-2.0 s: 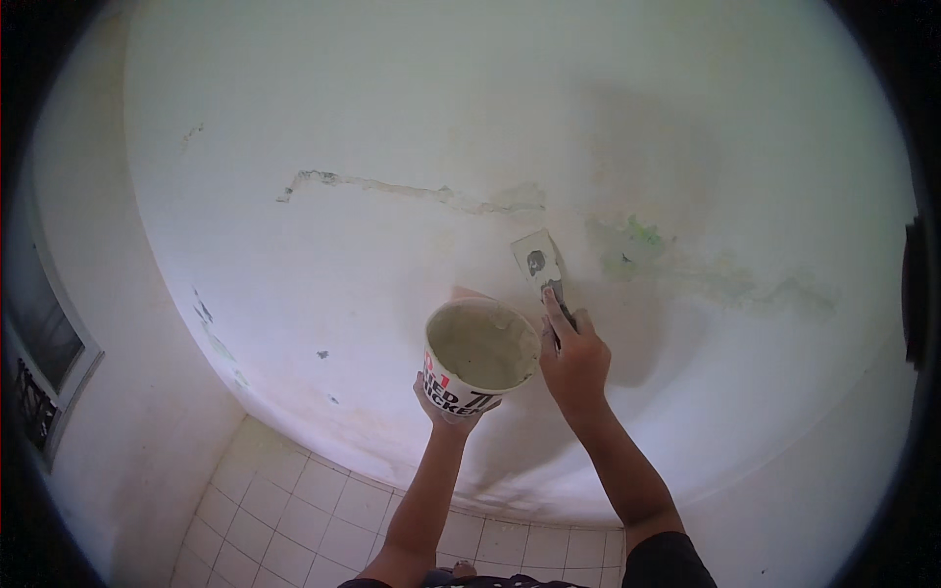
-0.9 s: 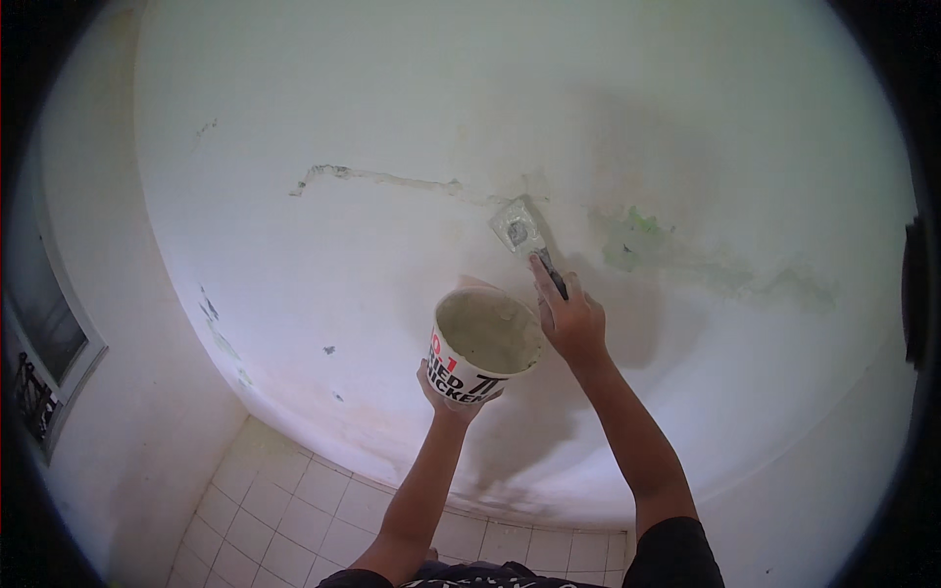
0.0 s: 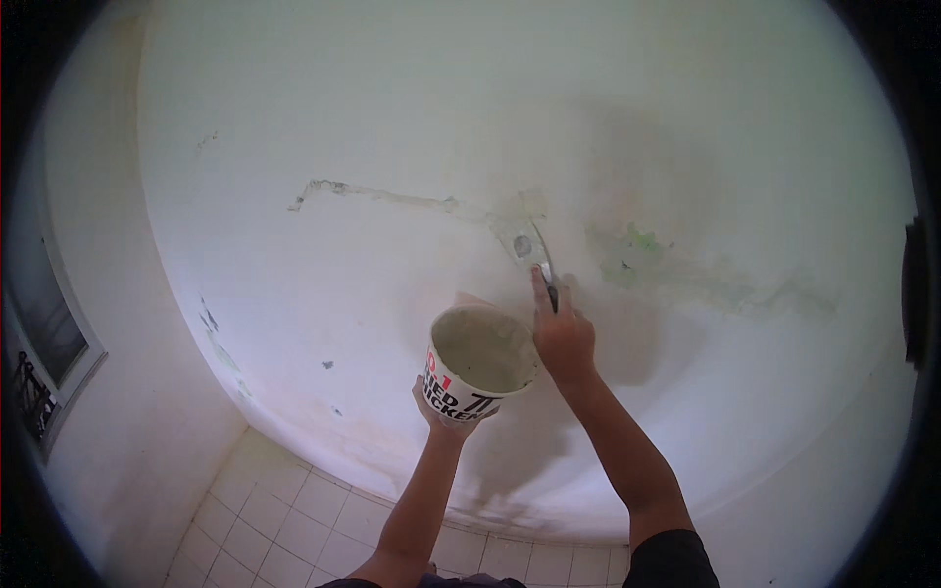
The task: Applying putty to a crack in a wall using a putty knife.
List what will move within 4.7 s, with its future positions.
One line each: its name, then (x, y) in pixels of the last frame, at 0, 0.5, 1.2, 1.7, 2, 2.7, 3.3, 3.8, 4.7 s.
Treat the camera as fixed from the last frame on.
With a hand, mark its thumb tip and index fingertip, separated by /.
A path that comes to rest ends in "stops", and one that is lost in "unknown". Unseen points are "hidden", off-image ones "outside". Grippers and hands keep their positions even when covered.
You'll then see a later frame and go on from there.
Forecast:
white printed paper bucket of putty: (476, 363) (478, 363) (479, 363) (476, 361) (475, 361) (471, 359) (470, 370) (476, 458) (462, 451)
black-handled putty knife: (535, 265) (545, 246) (557, 270) (541, 256) (533, 237) (529, 245) (521, 379) (501, 469) (520, 465)
left hand: (416, 377)/(457, 354) (415, 374)/(458, 352) (415, 374)/(455, 351) (415, 385)/(452, 354) (412, 373)/(450, 352) (411, 375)/(451, 351) (410, 375)/(446, 355) (405, 427)/(437, 417) (394, 455)/(426, 436)
right hand: (546, 304)/(536, 268) (558, 290)/(549, 251) (556, 313)/(555, 273) (544, 298)/(541, 258) (532, 290)/(534, 245) (527, 293)/(527, 251) (541, 405)/(555, 369) (516, 480)/(525, 462) (548, 472)/(529, 477)

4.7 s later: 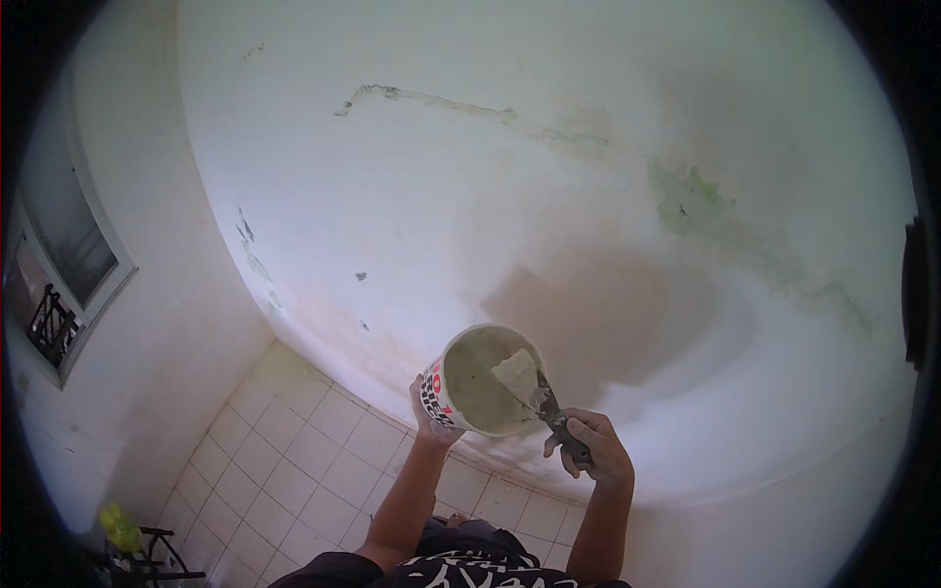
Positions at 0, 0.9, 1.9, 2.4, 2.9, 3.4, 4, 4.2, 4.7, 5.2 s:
white printed paper bucket of putty: (485, 381) (499, 284) stops
black-handled putty knife: (543, 404) (575, 184) (567, 195) (583, 190) (593, 177) (583, 188) (571, 187) (589, 218) (597, 195) (558, 172)
left hand: (415, 375)/(451, 360) (430, 290)/(477, 272) (437, 285)/(482, 268) stops
right hand: (569, 417)/(549, 419) (585, 235)/(578, 196) (574, 234)/(586, 232) (598, 221)/(597, 234) (611, 231)/(604, 183) (608, 239)/(585, 195) (586, 240)/(567, 194) (598, 279)/(581, 229) (609, 256)/(597, 205) (589, 225)/(561, 184)

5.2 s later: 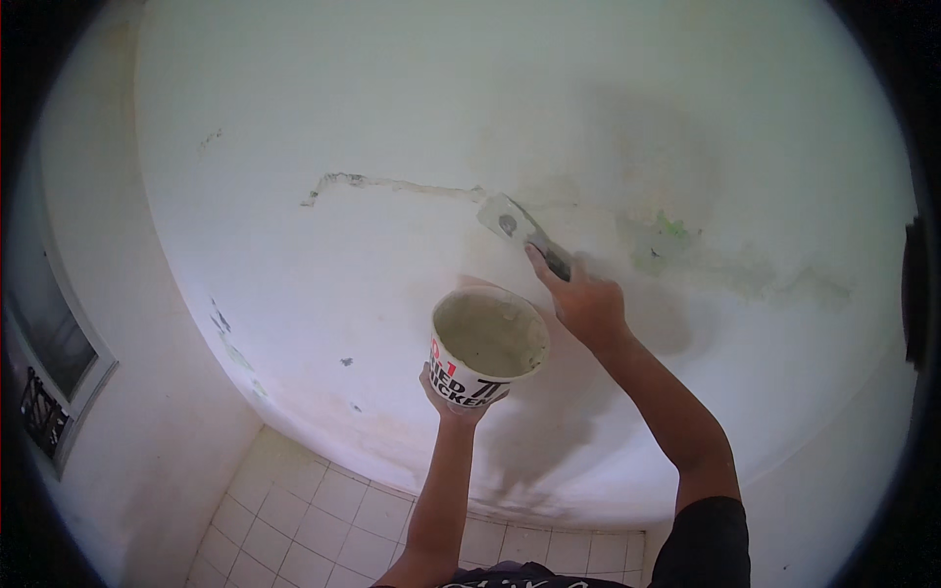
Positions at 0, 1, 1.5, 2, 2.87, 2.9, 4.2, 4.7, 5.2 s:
white printed paper bucket of putty: (487, 347) (490, 344) (480, 354) (452, 377) (467, 386) (469, 386) (461, 390) (460, 395) (456, 396)
black-handled putty knife: (528, 238) (538, 239) (530, 249) (511, 245) (513, 223) (513, 224) (490, 219) (550, 272) (558, 236)
left hand: (423, 363)/(462, 335) (424, 362)/(463, 336) (422, 365)/(458, 342) (402, 383)/(428, 361) (409, 392)/(438, 368) (411, 392)/(440, 369) (403, 397)/(431, 371) stops
right hand: (565, 283)/(533, 250) (568, 281)/(537, 247) (539, 287)/(542, 271) (529, 265)/(518, 280) (542, 263)/(522, 230) (543, 265)/(521, 233) (518, 274)/(494, 232) (566, 330)/(548, 278) (592, 289)/(563, 246)

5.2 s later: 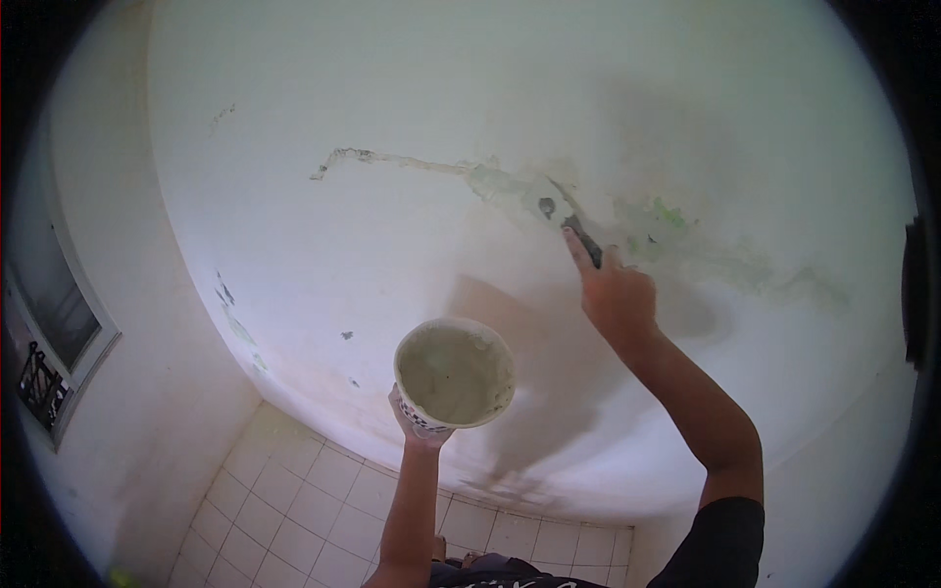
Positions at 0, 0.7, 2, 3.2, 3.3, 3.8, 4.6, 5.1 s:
white printed paper bucket of putty: (453, 375) (466, 376) (503, 439) (470, 420) (468, 420) (459, 424) (468, 432) (447, 376)
black-handled putty knife: (565, 220) (605, 222) (505, 436) (493, 421) (487, 433) (495, 442) (514, 448) (504, 320)
left hand: (404, 377)/(430, 355) (411, 380)/(450, 356) (441, 404)/(470, 398) (401, 414)/(433, 399) (399, 416)/(432, 400) (392, 438)/(419, 415) (400, 441)/(428, 419) (386, 392)/(416, 368)
right hand: (595, 276)/(568, 231) (609, 278)/(604, 233) (520, 441)/(520, 449) (521, 454)/(517, 440) (510, 460)/(506, 443) (518, 474)/(517, 463) (552, 458)/(535, 459) (527, 360)/(525, 323)

